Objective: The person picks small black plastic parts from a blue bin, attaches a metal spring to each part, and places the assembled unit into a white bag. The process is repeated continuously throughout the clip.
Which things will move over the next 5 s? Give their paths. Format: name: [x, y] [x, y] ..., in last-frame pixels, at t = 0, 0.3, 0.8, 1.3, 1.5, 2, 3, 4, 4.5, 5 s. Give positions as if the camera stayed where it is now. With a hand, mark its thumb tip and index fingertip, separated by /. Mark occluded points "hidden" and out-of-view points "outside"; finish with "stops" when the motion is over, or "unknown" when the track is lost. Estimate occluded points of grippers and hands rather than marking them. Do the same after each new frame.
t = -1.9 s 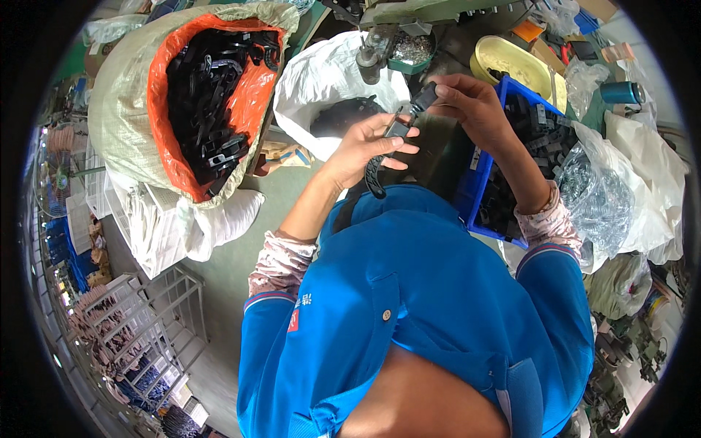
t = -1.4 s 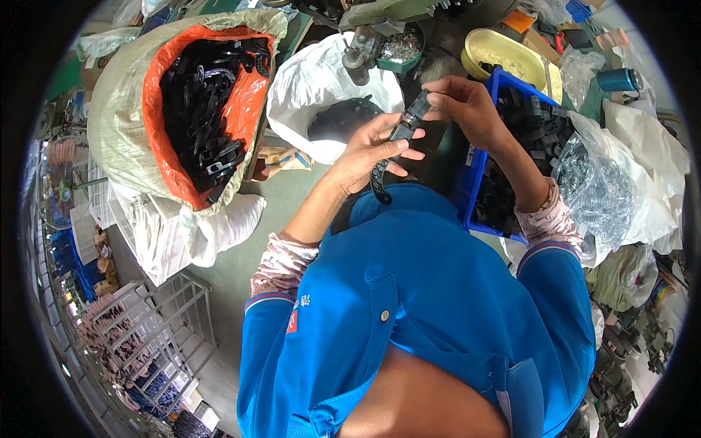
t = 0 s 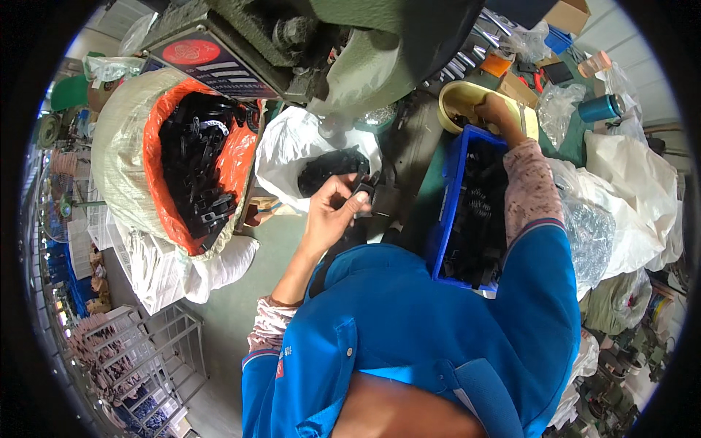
black curved plastic handle: [359, 195] [351, 169] [334, 161] [320, 136] [320, 126] [329, 121] [323, 120] hidden hidden hidden
small black plastic block: [366, 186] [366, 156] hidden hidden hidden hidden hidden hidden hidden hidden
small black plastic insert: hidden [453, 117] [378, 146] [354, 135] [347, 126] [367, 121] [420, 127] hidden hidden hidden
black curved plastic handle: hidden hidden hidden hidden hidden hidden hidden [241, 142] [315, 169] [401, 168]
left hand: [364, 195]/[351, 203] [367, 178]/[351, 181] [337, 173]/[319, 172] [312, 149]/[317, 129] [310, 138]/[307, 128] [321, 134]/[320, 119] [312, 140]/[310, 125] [249, 150]/[250, 144] [341, 175]/[333, 171] [428, 185]/[430, 167]
right hand: [474, 109]/[481, 107] [455, 110]/[449, 103] [382, 157]/[378, 139] [353, 143]/[348, 129] [348, 131]/[343, 117] [364, 131]/[365, 112] [411, 111]/[408, 99] [347, 123]/[347, 124] [471, 200]/[471, 193] [477, 198]/[479, 190]

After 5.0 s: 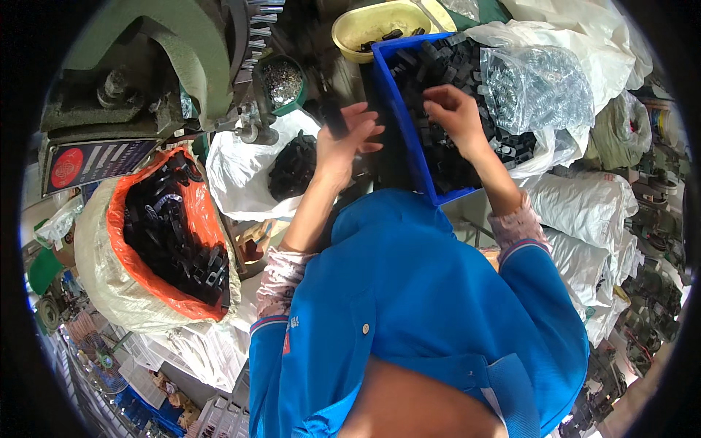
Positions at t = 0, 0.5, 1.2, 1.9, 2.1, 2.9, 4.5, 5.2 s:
black curved plastic handle: [336, 124] [372, 148] [408, 108] [426, 108] [424, 107] [390, 117] [282, 171] [310, 164]
small black plastic block: hidden [405, 149] hidden hidden hidden [429, 124] [308, 137] [318, 109]
metal coil spring: hidden hidden [447, 113] [450, 128] [448, 129] [449, 121] [297, 153] [315, 129]
left hand: [370, 122]/[363, 105] [400, 144]/[400, 131] [433, 125]/[430, 116] [451, 121]/[447, 122] [446, 117]/[444, 118] [416, 113]/[423, 104] [301, 160]/[295, 153] [309, 165]/[306, 146]
right hand: [426, 105]/[425, 97] [413, 153]/[411, 154] [456, 109]/[455, 109] [457, 134]/[456, 124] [456, 138]/[456, 126] [464, 123]/[462, 109] [320, 132]/[311, 127] [329, 94]/[319, 92]

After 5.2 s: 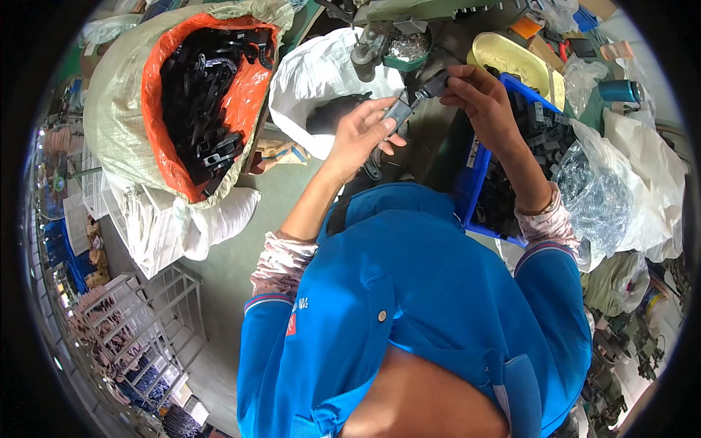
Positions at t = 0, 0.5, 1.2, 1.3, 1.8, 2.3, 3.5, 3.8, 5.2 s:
black curved plastic handle: [392, 120] [408, 121] [415, 119] [408, 121] [397, 121] [389, 91] [355, 48] [360, 52] hidden
small black plastic block: [436, 83] [431, 95] [441, 102] [435, 108] [405, 110] [405, 82] hidden hidden hidden
small black plastic insert: hidden hidden hidden hidden hidden [469, 59] [387, 52] [396, 59] hidden
left hand: [393, 120]/[397, 104] [408, 128]/[413, 113] [426, 127]/[421, 110] [420, 128]/[414, 118] [396, 124]/[387, 124] [395, 105]/[379, 106] [341, 59]/[329, 53] [351, 60]/[346, 50] [294, 59]/[296, 48]
right hand: [456, 80]/[446, 72] [447, 91]/[442, 85] [452, 115]/[451, 107] [452, 118]/[444, 110] [525, 88]/[523, 85] [485, 67]/[472, 52] [383, 59]/[380, 41] [388, 68]/[393, 49] [434, 64]/[433, 53]

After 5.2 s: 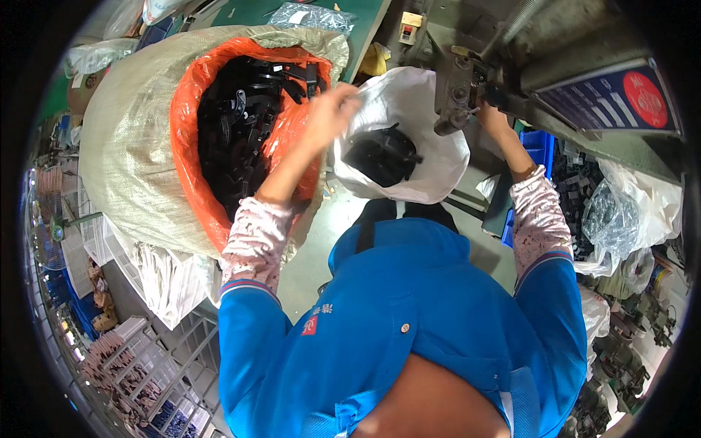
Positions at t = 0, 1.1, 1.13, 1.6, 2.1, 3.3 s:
black curved plastic handle: hidden [413, 170] [416, 171] [497, 174] [513, 201] [518, 195]
left hand: [359, 104]/[357, 91] [415, 154]/[417, 144] [424, 155]/[424, 146] [515, 177]/[513, 170] [533, 199]/[532, 188] [531, 204]/[535, 188]
right hand: [476, 103]/[474, 91] [453, 113]/[453, 108] [457, 121]/[457, 115] [534, 174]/[538, 164] [528, 225]/[527, 216] [547, 205]/[544, 195]

